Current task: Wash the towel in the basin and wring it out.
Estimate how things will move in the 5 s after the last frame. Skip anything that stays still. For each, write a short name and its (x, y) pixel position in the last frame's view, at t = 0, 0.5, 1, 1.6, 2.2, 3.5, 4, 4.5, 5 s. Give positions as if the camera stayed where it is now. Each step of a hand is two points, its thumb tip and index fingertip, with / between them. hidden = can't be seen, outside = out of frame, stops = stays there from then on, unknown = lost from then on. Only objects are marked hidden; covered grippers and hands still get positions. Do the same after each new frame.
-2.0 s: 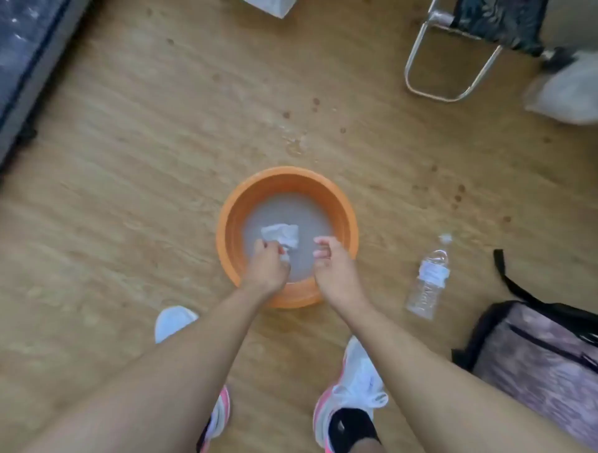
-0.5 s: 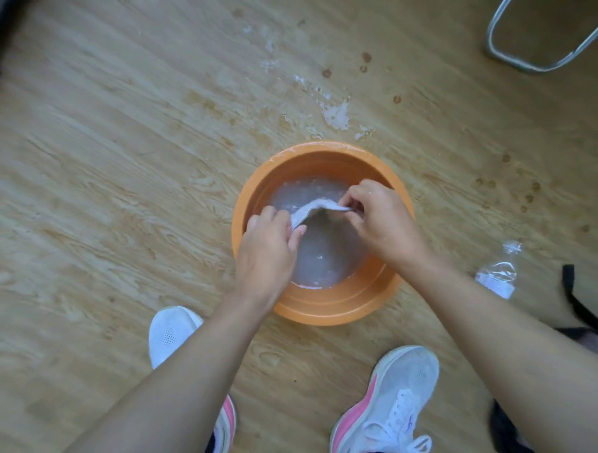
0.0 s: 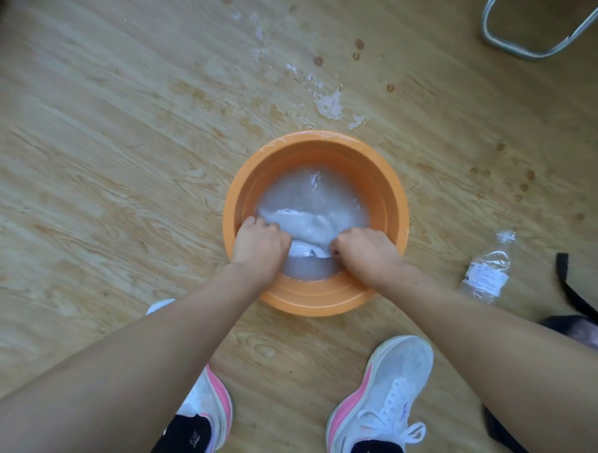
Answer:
small white towel: (305, 234) (307, 232) (293, 211) (306, 226) (317, 223) (304, 201) (310, 216) (309, 229) (312, 229)
left hand: (268, 241)/(273, 239) (266, 221)/(263, 232) (294, 233)/(295, 236) (279, 249)/(260, 228) (270, 214)/(273, 221) (292, 210)/(310, 230) (289, 208)/(275, 195) (295, 208)/(310, 221) (287, 217)/(290, 208)
right hand: (342, 249)/(334, 251) (346, 219)/(345, 227) (297, 223)/(296, 236) (343, 236)/(349, 215) (346, 198)/(348, 216) (299, 204)/(295, 211) (329, 198)/(329, 200) (311, 191)/(307, 193) (319, 195)/(316, 218)

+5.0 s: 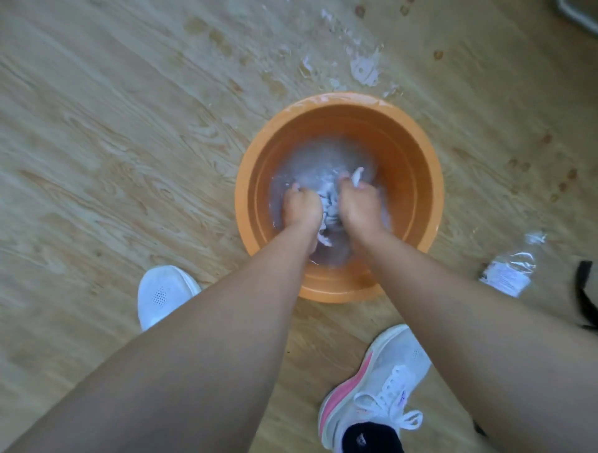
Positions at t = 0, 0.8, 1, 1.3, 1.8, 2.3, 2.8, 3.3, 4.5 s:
small white towel: (329, 207) (328, 199) (343, 197) (327, 192) (328, 203) (338, 210) (322, 191) (338, 180) (406, 244)
left hand: (303, 191)/(306, 181) (289, 189)/(288, 187) (318, 196)/(305, 197) (319, 189)/(329, 208) (307, 186)/(303, 194) (332, 195)/(335, 211) (308, 184)/(295, 175) (325, 198)/(340, 224) (407, 243)/(417, 239)
right hand: (341, 170)/(335, 196) (359, 167)/(358, 162) (367, 185)/(368, 175) (318, 185)/(321, 203) (342, 174)/(362, 176) (330, 178)/(327, 186) (341, 170)/(347, 166) (330, 177)/(328, 197) (405, 195)/(369, 200)

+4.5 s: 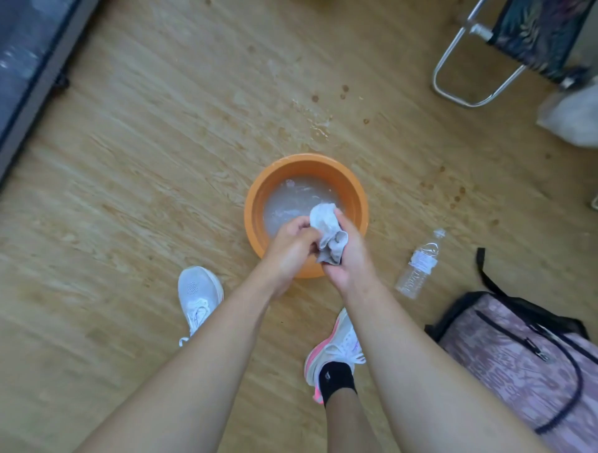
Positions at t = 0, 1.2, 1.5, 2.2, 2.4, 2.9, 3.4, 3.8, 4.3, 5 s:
small white towel: (328, 234) (319, 221) (311, 215) (297, 227) (302, 222) (308, 223) (290, 230) hidden hidden hidden
left hand: (320, 231)/(329, 230) (289, 207)/(292, 202) (330, 196)/(330, 187) (317, 214)/(303, 219) (318, 221)/(305, 211) (308, 184)/(322, 202) (300, 195)/(293, 219) (308, 198)/(311, 224) (297, 194)/(295, 213) unknown
right hand: (328, 211)/(315, 214) (318, 190)/(317, 201) (336, 186)/(302, 192) (335, 238)/(326, 234) (320, 237)/(319, 232) (303, 223)/(312, 222) (342, 220)/(334, 216) (340, 216)/(328, 221) (344, 212)/(337, 219) unknown

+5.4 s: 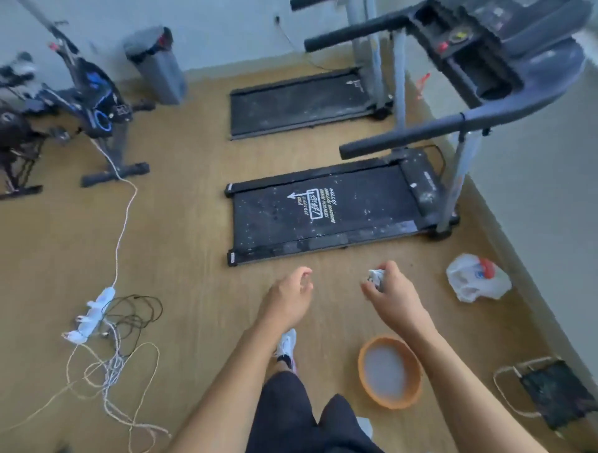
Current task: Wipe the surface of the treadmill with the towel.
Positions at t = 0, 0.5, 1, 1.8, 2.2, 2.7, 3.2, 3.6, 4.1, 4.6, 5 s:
small white towel: (376, 278) (272, 166) (325, 96) outside outside outside outside outside outside outside outside
left hand: (311, 284)/(312, 272) (224, 206)/(225, 197) (276, 106)/(281, 101) (392, 1)/outside outside outside outside outside outside outside outside
right hand: (366, 281)/(375, 277) (266, 169)/(271, 165) (320, 94)/(325, 93) outside outside outside outside outside outside outside outside

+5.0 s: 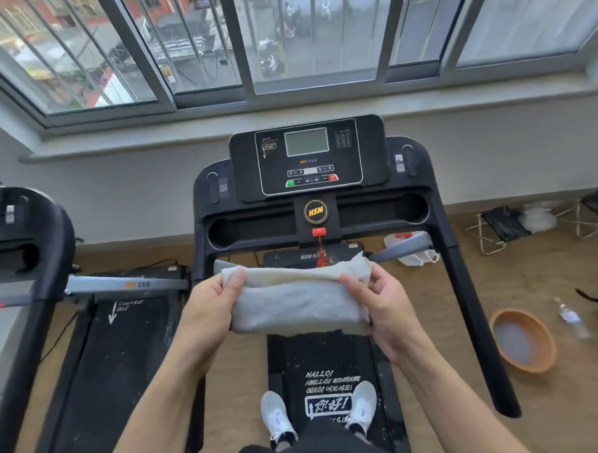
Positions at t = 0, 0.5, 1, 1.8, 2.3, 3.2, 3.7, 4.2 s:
small white towel: (299, 299) (304, 304) (306, 290) (331, 282) (330, 288) (319, 304) (323, 313) (306, 340)
left hand: (242, 266)/(261, 273) (256, 299)/(235, 283) (248, 296)/(245, 278) (266, 255)/(270, 258) (284, 265)/(285, 270) (293, 294)/(293, 303) (316, 310)/(312, 315) (295, 328)/(295, 335)
right hand: (341, 277)/(340, 269) (357, 277)/(367, 287) (368, 296)/(366, 272) (392, 250)/(391, 252) (368, 253)/(368, 259) (331, 297)/(336, 291) (330, 319)/(331, 305) (308, 340)/(308, 342)

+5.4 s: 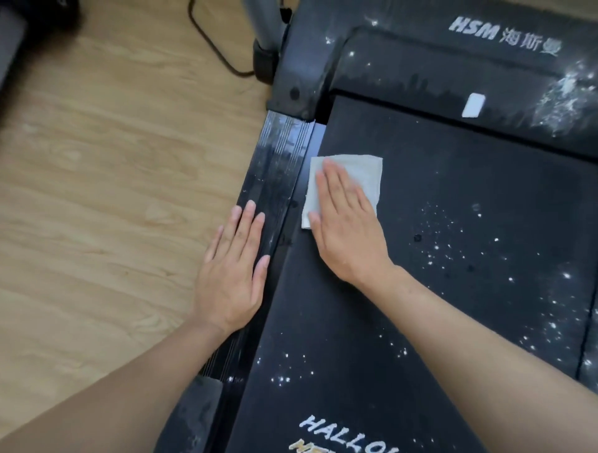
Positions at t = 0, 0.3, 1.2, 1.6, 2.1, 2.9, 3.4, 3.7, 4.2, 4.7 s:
small white towel: (346, 187) (360, 121) (352, 183) (391, 128) (379, 285) (426, 332) (443, 278) (511, 215) (490, 349) (479, 342)
left hand: (262, 255)/(256, 214) (263, 255)/(256, 215) (265, 255)/(257, 214) (264, 256)/(257, 215) (265, 254)/(259, 213) (267, 258)/(259, 218) (282, 268)/(259, 206) (307, 299)/(261, 208) (308, 286)/(263, 203) (308, 281)/(262, 201)
right hand: (318, 209)/(328, 172) (324, 149)/(343, 102) (316, 249)/(330, 176) (365, 174)/(375, 115) (366, 338)/(359, 274) (377, 397)/(395, 321) (386, 343)/(413, 270) (441, 247)/(475, 191) (421, 385)/(453, 323) (408, 383)/(449, 318)

